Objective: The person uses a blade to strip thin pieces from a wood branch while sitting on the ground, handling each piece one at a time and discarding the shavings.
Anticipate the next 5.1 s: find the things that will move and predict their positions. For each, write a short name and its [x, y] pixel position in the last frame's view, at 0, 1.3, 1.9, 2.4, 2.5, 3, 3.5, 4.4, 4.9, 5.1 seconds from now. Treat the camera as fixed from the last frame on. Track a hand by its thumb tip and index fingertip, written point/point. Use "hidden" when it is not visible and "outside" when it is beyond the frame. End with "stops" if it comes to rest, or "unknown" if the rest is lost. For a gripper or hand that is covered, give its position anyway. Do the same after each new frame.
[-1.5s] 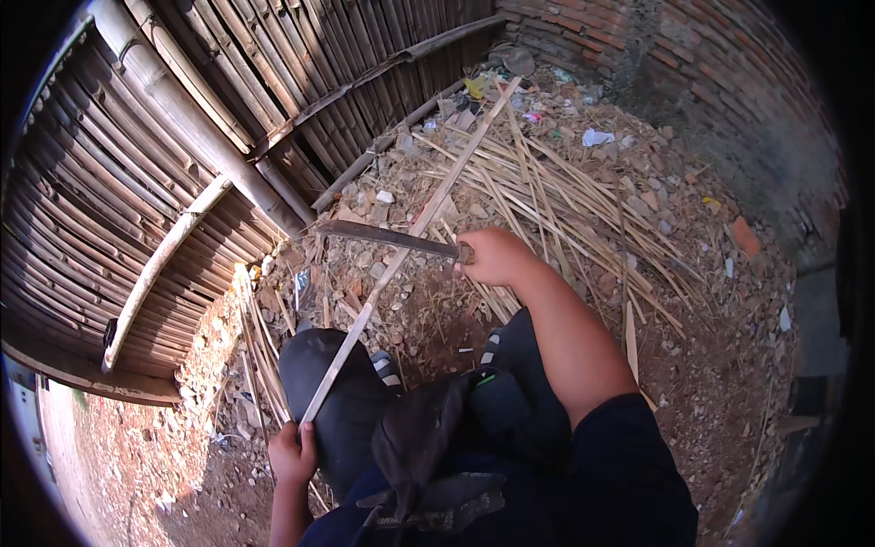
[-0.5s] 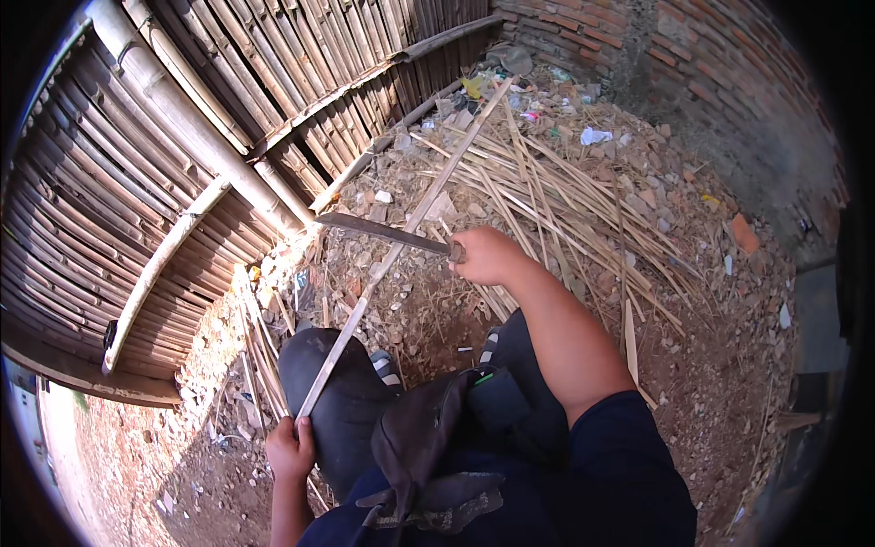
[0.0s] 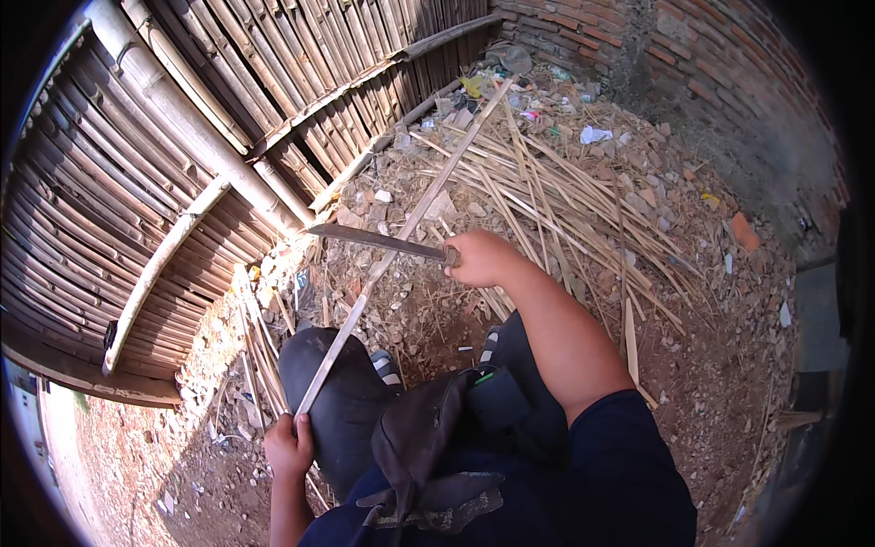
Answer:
machete: [387, 242] [378, 269] [363, 275] [347, 307] [363, 284] [376, 291] [366, 288] [367, 290] [363, 284] [356, 281]
long bamboo strip: [390, 256] [390, 254] [381, 245] [382, 231] [387, 243] [397, 262] [396, 255] [387, 251] [390, 248] [390, 232]
left hand: [303, 416]/[295, 435] [301, 408]/[293, 428] [301, 411]/[292, 431] [300, 410]/[294, 430] [301, 409]/[294, 428] [304, 414]/[296, 432] [304, 414]/[297, 431] [295, 418]/[291, 422] [298, 414]/[284, 399] [298, 416]/[283, 399]
right hand: [451, 275]/[449, 260] [446, 289]/[444, 275] [439, 292]/[432, 280] [434, 299]/[423, 290] [441, 293]/[431, 284] [452, 293]/[439, 286] [444, 296]/[432, 286] [439, 295]/[434, 283] [437, 292]/[432, 284] [433, 294]/[426, 281]

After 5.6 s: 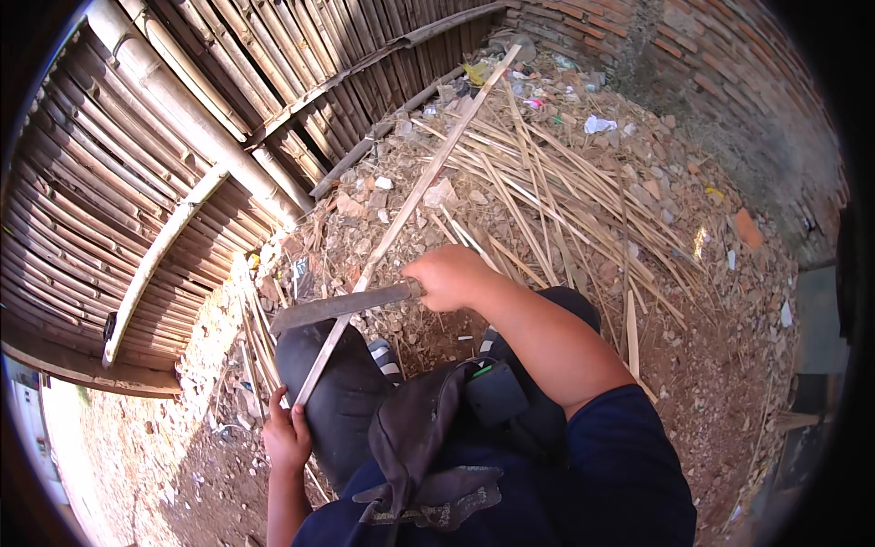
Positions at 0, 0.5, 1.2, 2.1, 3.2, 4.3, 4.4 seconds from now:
machete: [350, 304] [362, 269] [361, 269] [362, 270] [364, 271] [398, 192] [427, 170]
right hand: [430, 293]/[421, 281] [439, 281]/[435, 269] [435, 283]/[433, 268] [435, 284]/[435, 271] [443, 277]/[436, 265] [459, 235]/[458, 223] [468, 227]/[470, 214]

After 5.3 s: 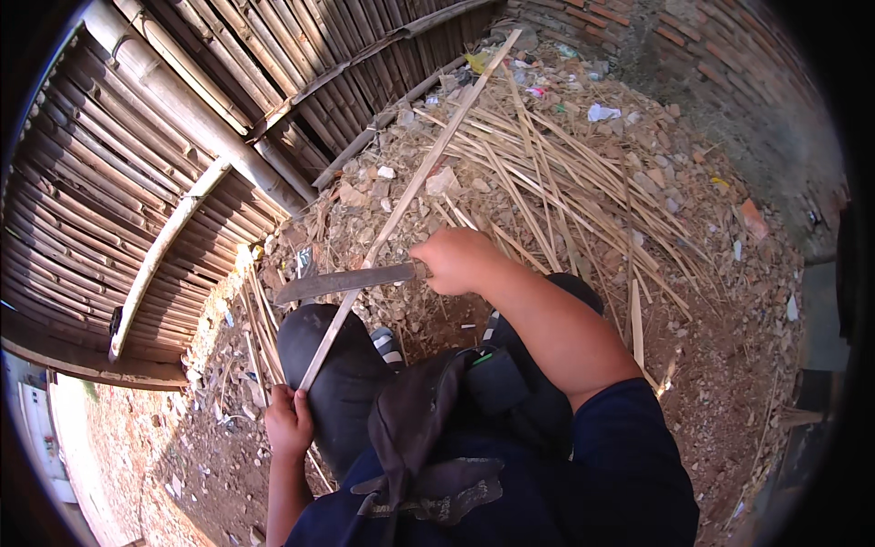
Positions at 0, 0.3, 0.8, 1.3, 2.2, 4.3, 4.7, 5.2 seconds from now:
machete: [354, 280] [390, 195] [357, 261] [357, 254] [359, 257] [367, 245] [364, 253] [384, 218]
long bamboo strip: [399, 212] [402, 227] [409, 221] [406, 216] [404, 218] [408, 219] [407, 212] [403, 230]
right hand: [437, 277]/[427, 266] [457, 230]/[448, 212] [438, 268]/[431, 257] [438, 265]/[431, 254] [437, 267]/[431, 252] [439, 261]/[436, 245] [441, 261]/[436, 243] [449, 251]/[445, 235]

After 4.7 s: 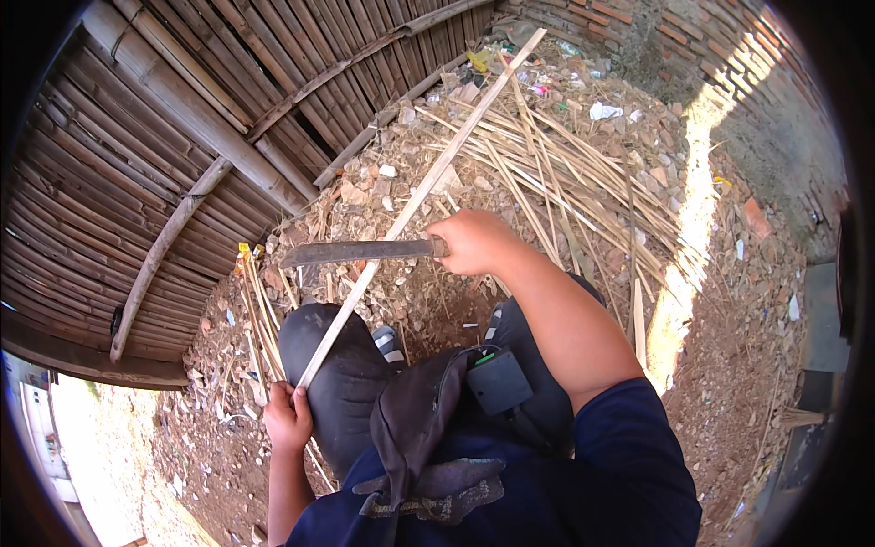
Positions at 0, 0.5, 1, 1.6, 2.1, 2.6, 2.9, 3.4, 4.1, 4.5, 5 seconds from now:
machete: [366, 250] [387, 215] [404, 195] [377, 228] [375, 233] [377, 235] [402, 212] [380, 240] [383, 241] [395, 200] [406, 185]
long bamboo strip: [410, 209] [406, 227] [417, 235] [414, 223] [403, 209] [404, 219] [385, 233] [396, 258] [411, 266] [402, 241] [409, 249]
left hand: [299, 385]/[292, 394] [301, 385]/[293, 392] [299, 383]/[290, 388] [295, 384]/[288, 392] [295, 388]/[288, 396] [307, 410]/[294, 416] [305, 407]/[297, 415] [309, 412]/[296, 417] [314, 418]/[308, 431] stops
right hand: [444, 259]/[439, 241] [453, 249]/[448, 233] [462, 236]/[459, 215] [452, 253]/[447, 232] [451, 251]/[454, 234] [451, 259]/[452, 234] [464, 247]/[466, 225] [453, 264]/[450, 243] [454, 264]/[450, 240] [457, 244]/[462, 225] [455, 241]/[461, 225]

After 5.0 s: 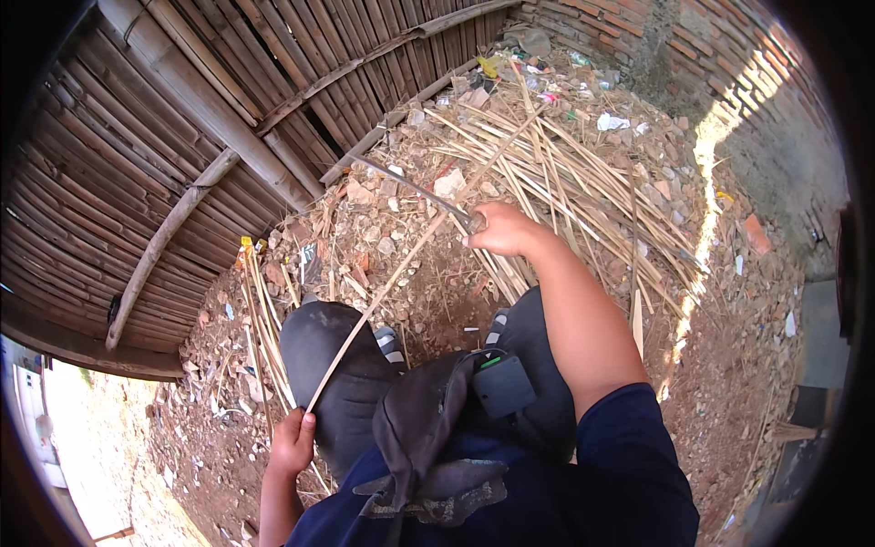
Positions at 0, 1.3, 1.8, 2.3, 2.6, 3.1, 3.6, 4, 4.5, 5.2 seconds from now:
machete: [414, 187] [381, 240] [380, 253] [377, 262] [431, 167] [434, 159] [417, 174] [369, 264] [410, 176] [390, 204]
long bamboo strip: [414, 252] [407, 234] [408, 236] [408, 240] [407, 230] [404, 231] [404, 227] [405, 231] [394, 224] [391, 226]
right hand: [461, 245]/[468, 230] [456, 270]/[453, 245] [455, 269]/[457, 249] [455, 275]/[451, 255] [474, 228]/[481, 208] [475, 226]/[480, 206] [469, 232]/[474, 216] [448, 277]/[441, 255] [463, 235]/[468, 213] [453, 255]/[454, 228]

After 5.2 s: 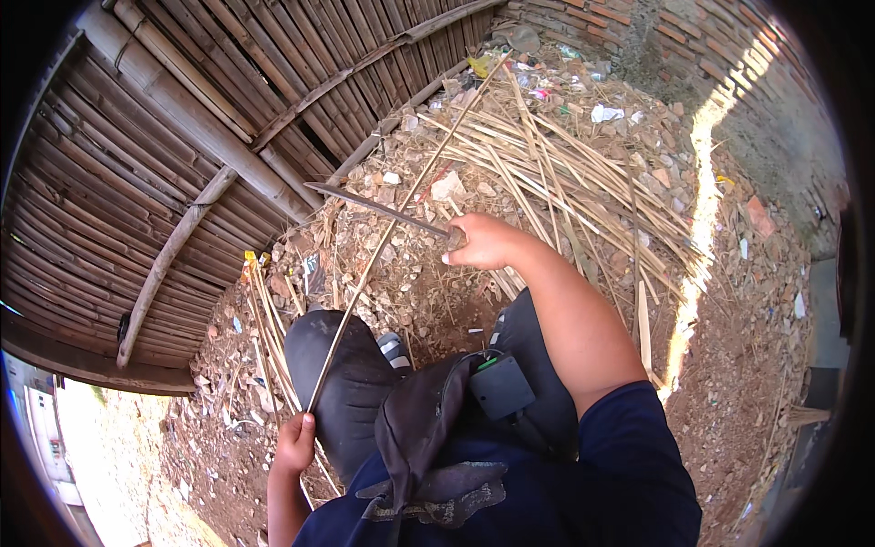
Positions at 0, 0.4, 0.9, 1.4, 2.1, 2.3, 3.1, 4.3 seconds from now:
machete: [384, 211] [380, 229] [377, 235] [374, 236] [393, 210] [394, 218] [399, 199] [393, 206]

